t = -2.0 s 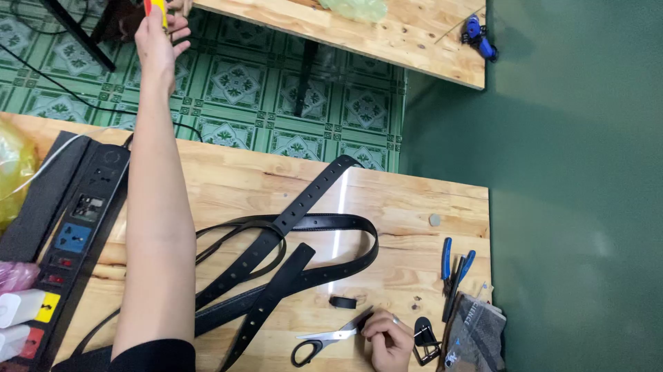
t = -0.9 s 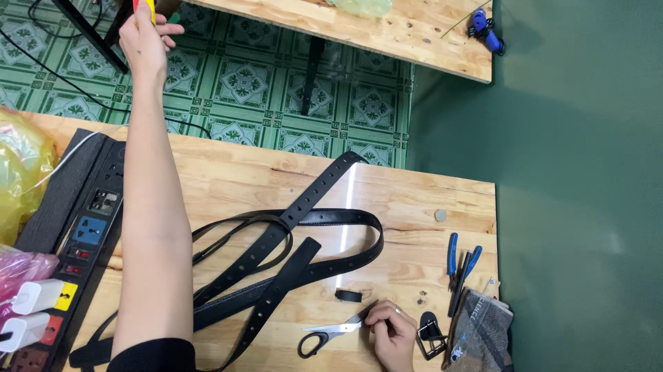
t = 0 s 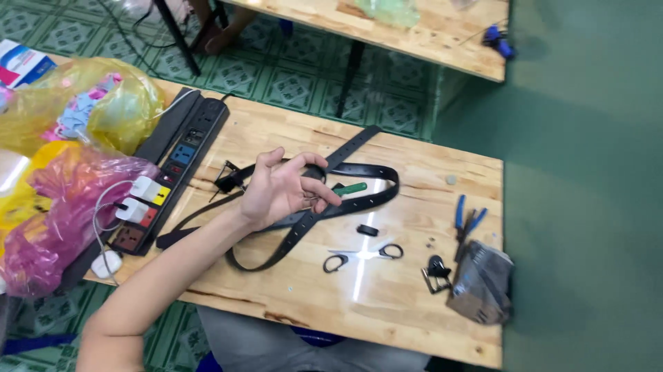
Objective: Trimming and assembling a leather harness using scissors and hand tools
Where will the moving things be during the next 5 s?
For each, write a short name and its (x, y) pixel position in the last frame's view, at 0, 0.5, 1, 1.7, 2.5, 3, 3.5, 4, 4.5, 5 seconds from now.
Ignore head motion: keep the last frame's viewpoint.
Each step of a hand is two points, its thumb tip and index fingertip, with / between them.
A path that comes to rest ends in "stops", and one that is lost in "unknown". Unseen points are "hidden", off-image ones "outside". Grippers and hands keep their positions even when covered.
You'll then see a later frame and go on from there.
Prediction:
green-handled screwdriver: (344, 191) (352, 288) (383, 252) (368, 225) (367, 225) (378, 221) (376, 228) (366, 225) (370, 216) (368, 218)
black leather strap with punched holes: (295, 234) (295, 234) (249, 217) (248, 210) (254, 208) (248, 212) (242, 213) (248, 194) stops
left hand: (275, 149)/(325, 164) (317, 246)/(350, 251) (328, 222)/(322, 202) (342, 201)/(342, 190) (346, 206)/(349, 203) (312, 236)/(315, 226) (290, 225)/(282, 214) (345, 198)/(343, 193) (350, 202)/(353, 195) (350, 202)/(351, 196)
right hand: (543, 328)/(536, 317) (351, 334)/(373, 316) (382, 258)/(379, 246) (364, 218)/(362, 211) (362, 218)/(360, 214) (373, 217)/(370, 216) (371, 222)/(369, 221) (360, 221)/(360, 216) (368, 214)/(365, 205) (366, 218)/(363, 209)

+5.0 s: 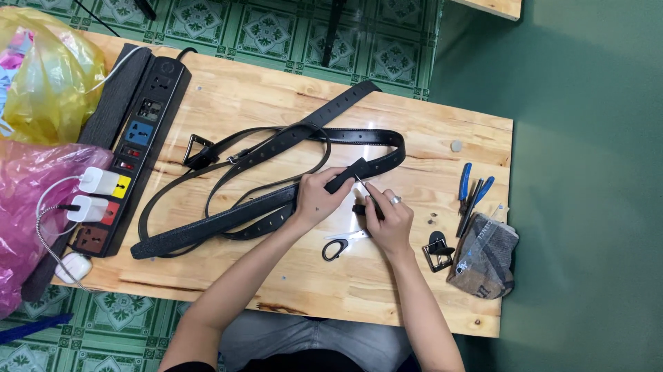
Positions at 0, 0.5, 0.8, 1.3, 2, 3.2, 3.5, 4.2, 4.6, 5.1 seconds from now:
black leather strap with punched holes: (228, 178) (224, 180) (221, 183) (216, 186) (215, 188) (217, 186) stops

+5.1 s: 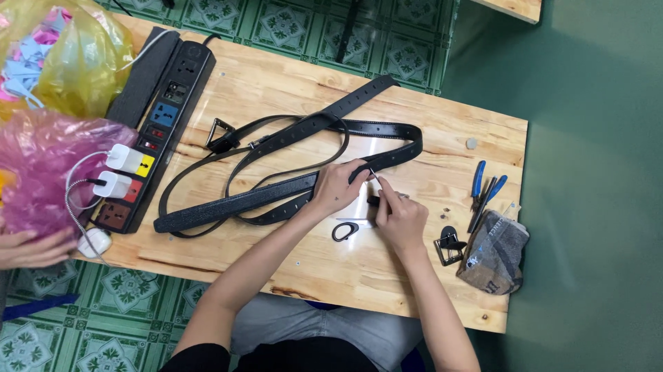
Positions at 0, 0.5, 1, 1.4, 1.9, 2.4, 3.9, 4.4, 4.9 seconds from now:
green-handled screwdriver: (382, 190) (378, 187) (373, 181) (372, 177) (369, 174) (373, 175) (372, 177) (367, 178) hidden
right hand: (384, 192)/(380, 179) (374, 190)/(369, 176) (379, 185)/(368, 177) (388, 192)/(374, 180) (378, 186)/(372, 177) (378, 179)/(370, 174) (387, 194)/(383, 186) (373, 189)/(372, 178) (378, 189)/(369, 172)

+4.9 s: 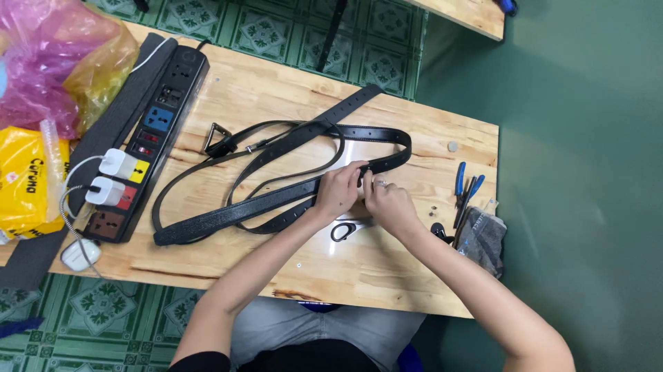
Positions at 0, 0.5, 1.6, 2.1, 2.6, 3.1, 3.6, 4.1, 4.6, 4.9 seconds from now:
green-handled screwdriver: hidden hidden hidden (378, 189) (380, 189) (372, 181) (376, 195) (375, 192) (381, 206) (408, 234)
left hand: (356, 169)/(368, 164) (357, 170)/(368, 164) (358, 169)/(368, 160) (367, 173)/(375, 164) (367, 175)/(377, 169) (364, 175)/(377, 165) (376, 198)/(393, 196) (374, 197)/(388, 194) (367, 188)/(384, 185) (361, 171)/(370, 163)
right hand: (378, 190)/(369, 174) (371, 179)/(366, 175) (370, 182)/(367, 172) (372, 188)/(374, 180) (383, 193)/(380, 190) (372, 191)/(373, 186) (381, 204)/(380, 199) (380, 201)/(379, 203) (378, 210)/(383, 219) (408, 242)/(406, 250)

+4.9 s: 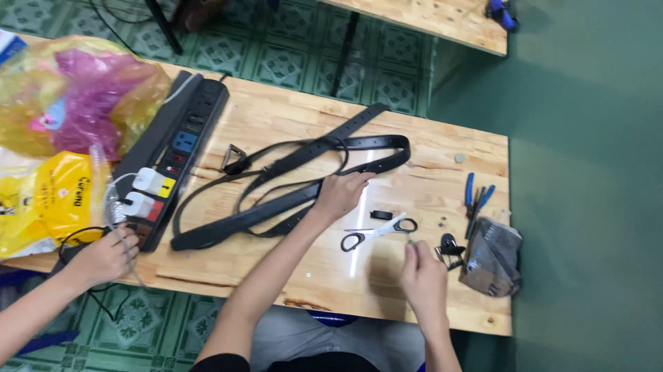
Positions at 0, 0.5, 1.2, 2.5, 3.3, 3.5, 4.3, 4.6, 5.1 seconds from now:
green-handled screwdriver: (410, 242) (412, 212) (409, 202) (406, 197) stops
black-handled scissors: (378, 230) (378, 230) (378, 230) (378, 230) (381, 231) (380, 230) (397, 198) (397, 199) (392, 196)
right hand: (411, 249)/(410, 257) (406, 209)/(409, 215) (413, 201)/(415, 193) (488, 354)/(495, 339) (390, 231)/(387, 224) (388, 227)/(387, 224) (393, 206)/(394, 197) (396, 207)/(396, 201) (393, 207)/(390, 197)

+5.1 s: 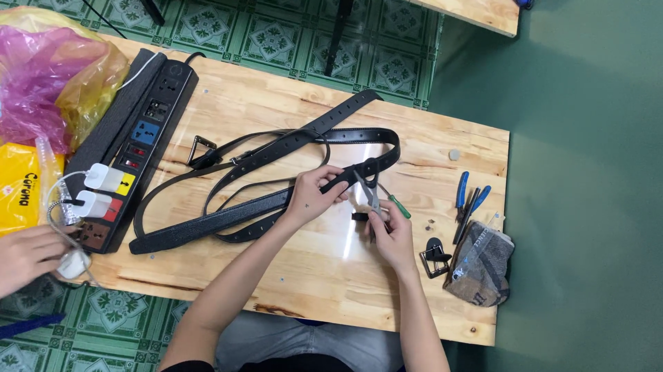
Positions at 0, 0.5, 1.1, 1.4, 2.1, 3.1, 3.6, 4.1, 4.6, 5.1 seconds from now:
black leather strap with punched holes: (223, 183) (223, 182) (224, 183) (222, 184) (216, 185) (218, 188) (219, 188) (216, 191) (202, 197) (212, 195)
black-handled scissors: (373, 198) (365, 199) (365, 200) (356, 198) (355, 199) (360, 199) (361, 201) (359, 202) (342, 210) (368, 218)
left hand: (344, 185)/(347, 176) (344, 180)/(345, 175) (344, 184)/(352, 173) (343, 188)/(352, 177) (335, 192)/(343, 180) (332, 188)/(342, 173) (331, 183)/(343, 168) (331, 188)/(341, 174) (315, 188)/(322, 175) (332, 198)/(341, 188)
right hand: (372, 213)/(368, 202) (367, 217)/(362, 205) (368, 217)/(364, 203) (378, 223)/(366, 204) (363, 214)/(362, 204) (358, 211)/(359, 200) (368, 211)/(369, 189) (369, 229)/(365, 209) (344, 235)/(344, 220) (395, 223)/(400, 223)

